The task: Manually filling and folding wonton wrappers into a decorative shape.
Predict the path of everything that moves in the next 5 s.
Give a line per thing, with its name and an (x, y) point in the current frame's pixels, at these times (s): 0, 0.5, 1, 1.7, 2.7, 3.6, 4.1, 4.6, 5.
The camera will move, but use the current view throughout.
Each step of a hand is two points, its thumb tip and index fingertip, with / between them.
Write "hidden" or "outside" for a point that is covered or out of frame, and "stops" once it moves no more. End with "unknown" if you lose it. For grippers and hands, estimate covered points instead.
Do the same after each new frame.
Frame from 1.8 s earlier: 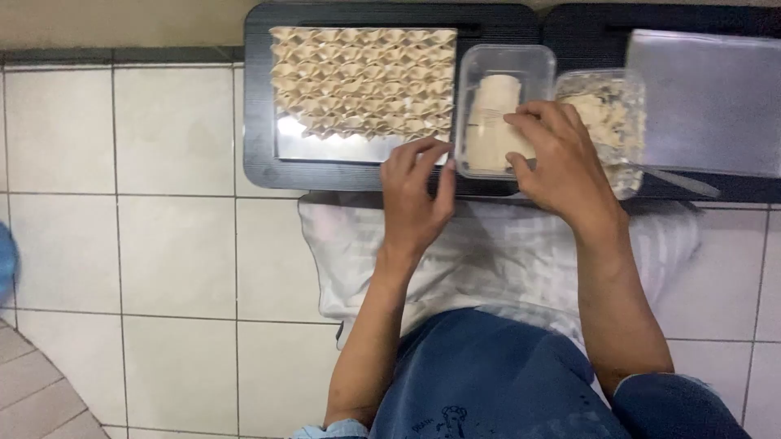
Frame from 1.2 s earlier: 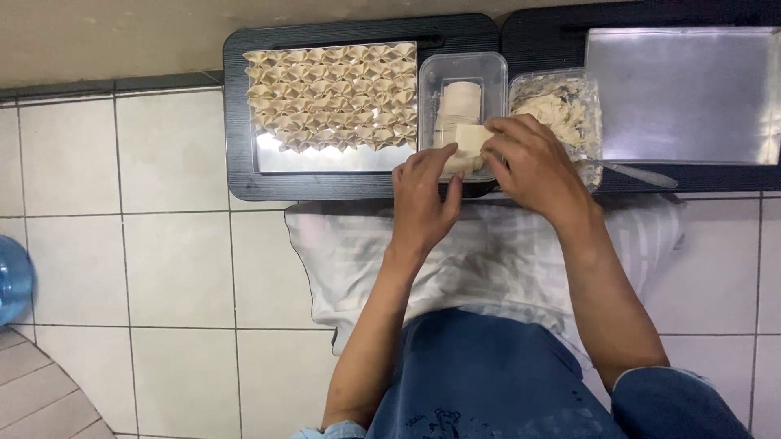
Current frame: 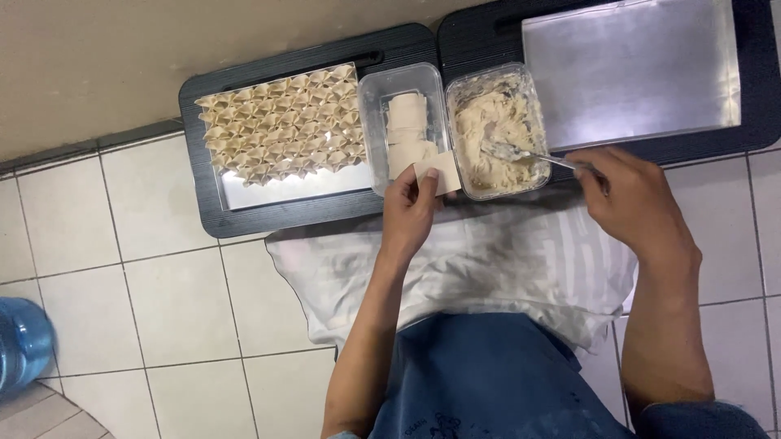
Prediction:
metal fork: (547, 159) (549, 134) (554, 132) (558, 136) (568, 130) (604, 129) (595, 130) (568, 118) (578, 110)
left hand: (431, 173)/(445, 178) (435, 168)/(444, 181) (433, 166)/(443, 177) (433, 166)/(443, 176) (433, 166)/(446, 175) (433, 166)/(436, 194) (426, 163)/(433, 191) (423, 167)/(425, 196) (423, 167)/(424, 197)
right hand: (585, 176)/(571, 156) (563, 123)/(553, 135) (565, 125)/(557, 123) (564, 132)/(558, 132) (589, 115)/(581, 121) (629, 117)/(618, 119) (624, 118)/(613, 120) (575, 109)/(570, 110) (584, 105)/(580, 104)

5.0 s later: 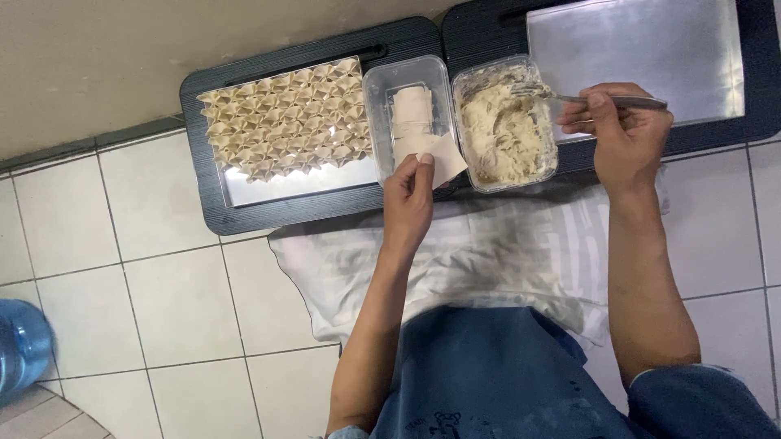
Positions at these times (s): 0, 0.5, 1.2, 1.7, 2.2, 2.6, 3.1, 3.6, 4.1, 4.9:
square wonton wrapper: (443, 161) (444, 161) (446, 162) (446, 162) (445, 161) (447, 162) (447, 161) (460, 171) (464, 181) (457, 171)
metal fork: (586, 99) (566, 124) (596, 109) (569, 119) (596, 117) (590, 120) (596, 129) (559, 158) (542, 159) (559, 151)
left hand: (428, 159)/(428, 189) (429, 158)/(436, 188) (429, 159)/(427, 191) (430, 159)/(430, 192) (429, 160)/(429, 190) (431, 160)/(431, 191) (431, 159)/(432, 190) (435, 168)/(452, 195) (436, 172)/(458, 196) (430, 172)/(454, 185)
right hand: (591, 95)/(587, 94) (569, 120)/(563, 121) (611, 100)/(604, 105) (574, 112)/(567, 115) (612, 110)/(600, 111) (615, 109)/(603, 111) (613, 116)/(602, 121) (595, 155)/(579, 149) (575, 155)/(564, 147) (596, 148)/(583, 139)

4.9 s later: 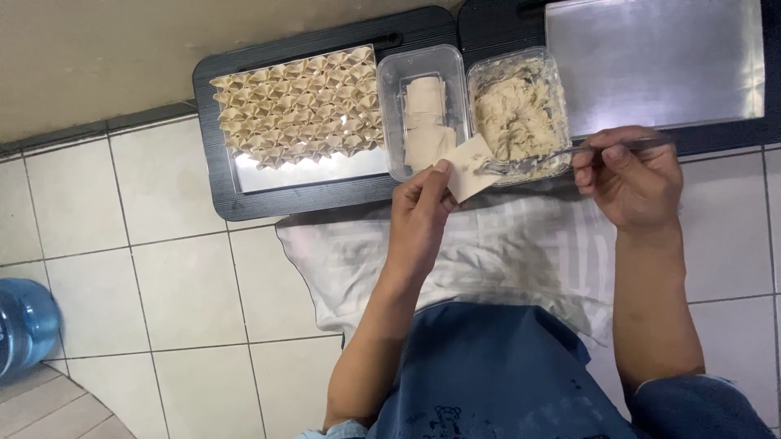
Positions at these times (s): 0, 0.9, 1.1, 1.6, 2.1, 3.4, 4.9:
square wonton wrapper: (470, 168) (467, 156) (467, 154) (459, 150) (460, 151) (459, 148) (460, 157)
metal fork: (575, 151) (583, 162) (584, 161) (581, 165) (566, 170) (579, 179) (564, 174)
left hand: (442, 168)/(466, 183) (447, 173)/(473, 177) (448, 173)/(478, 181) (442, 175)/(473, 166) (439, 164)/(464, 182) (441, 167)/(454, 196) (436, 175)/(466, 181)
right hand: (613, 150)/(601, 140) (623, 166)/(605, 161) (623, 170)/(605, 160) (611, 180)/(601, 166) (613, 189)/(591, 175) (596, 194)/(585, 183) (606, 192)/(584, 180)

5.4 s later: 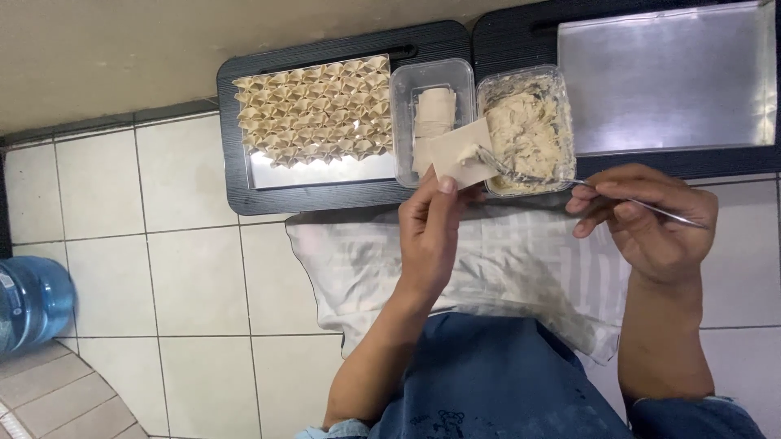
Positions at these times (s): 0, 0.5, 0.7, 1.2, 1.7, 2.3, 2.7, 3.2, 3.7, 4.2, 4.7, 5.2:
square wonton wrapper: (463, 156) (463, 164) (465, 162) (476, 168) (472, 171) (470, 164) (476, 167) (465, 164) (449, 164) (460, 174) stops
metal fork: (586, 185) (595, 197) (595, 197) (579, 197) (579, 193) (597, 203) (592, 208) (589, 206) (648, 162) (578, 144) (593, 134) (613, 137)
left hand: (450, 184)/(480, 177) (443, 179)/(462, 215) (450, 185)/(471, 188) (450, 181)/(476, 190) (443, 180)/(466, 196) (443, 180)/(472, 191) (455, 179)/(465, 207) (442, 178)/(470, 178) (424, 174)/(448, 186) (436, 180)/(449, 204) (442, 181)/(456, 202) (445, 176)/(463, 187)
right hand: (622, 206)/(607, 187) (623, 210)/(609, 199) (615, 213)/(606, 187) (614, 222)/(597, 209) (613, 213)/(597, 200) (616, 221)/(608, 209) (611, 229)/(610, 211) (614, 235)/(609, 222) (652, 165)/(648, 150) (579, 148)/(571, 137) (613, 131)/(602, 129) (650, 131)/(637, 128)

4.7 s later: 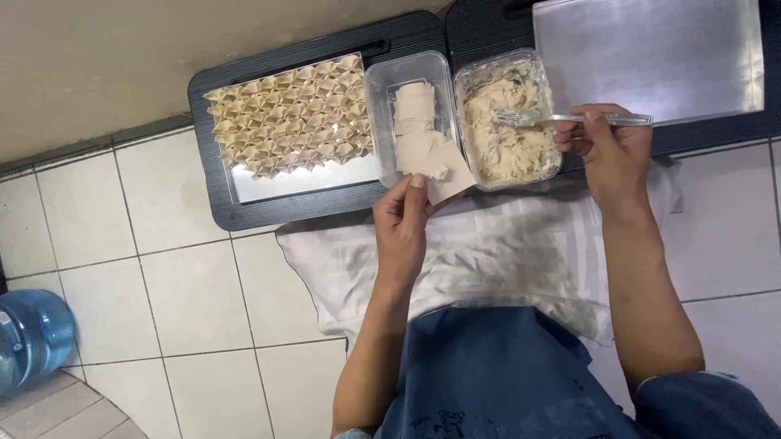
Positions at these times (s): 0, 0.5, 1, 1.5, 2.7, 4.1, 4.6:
metal fork: (570, 118) (589, 120) (568, 150) (553, 171) (567, 180) (551, 179) (564, 179)
left hand: (419, 180)/(436, 200) (421, 175)/(441, 184) (428, 176)/(446, 191) (427, 178)/(450, 190) (418, 176)/(436, 202) (415, 181)/(448, 175) (418, 186)/(446, 183)
right hand: (590, 113)/(579, 112) (624, 111)/(611, 109) (602, 143)/(585, 137) (593, 182)/(571, 171) (591, 194)/(579, 187) (587, 191)/(570, 183) (592, 189)/(573, 171)

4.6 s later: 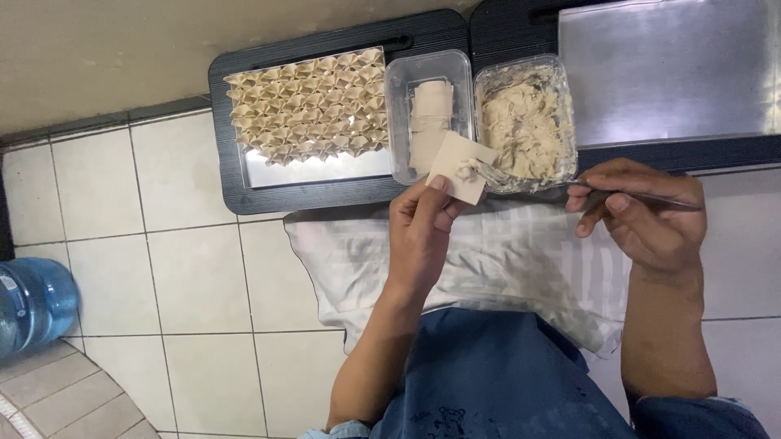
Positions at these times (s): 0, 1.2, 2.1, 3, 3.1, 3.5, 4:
metal fork: (586, 187) (606, 200) (598, 143) (602, 125) (608, 125) (618, 139) (590, 174)
left hand: (438, 184)/(466, 183) (431, 170)/(458, 167) (429, 177)/(452, 166) (429, 176)/(455, 167) (430, 177)/(453, 171) (436, 175)/(459, 169) (439, 174)/(467, 171)
right hand: (613, 199)/(596, 180) (631, 221)/(610, 207) (598, 147)/(592, 135) (620, 123)/(609, 117) (625, 121)/(613, 117) (647, 134)/(632, 129) (608, 183)/(593, 166)

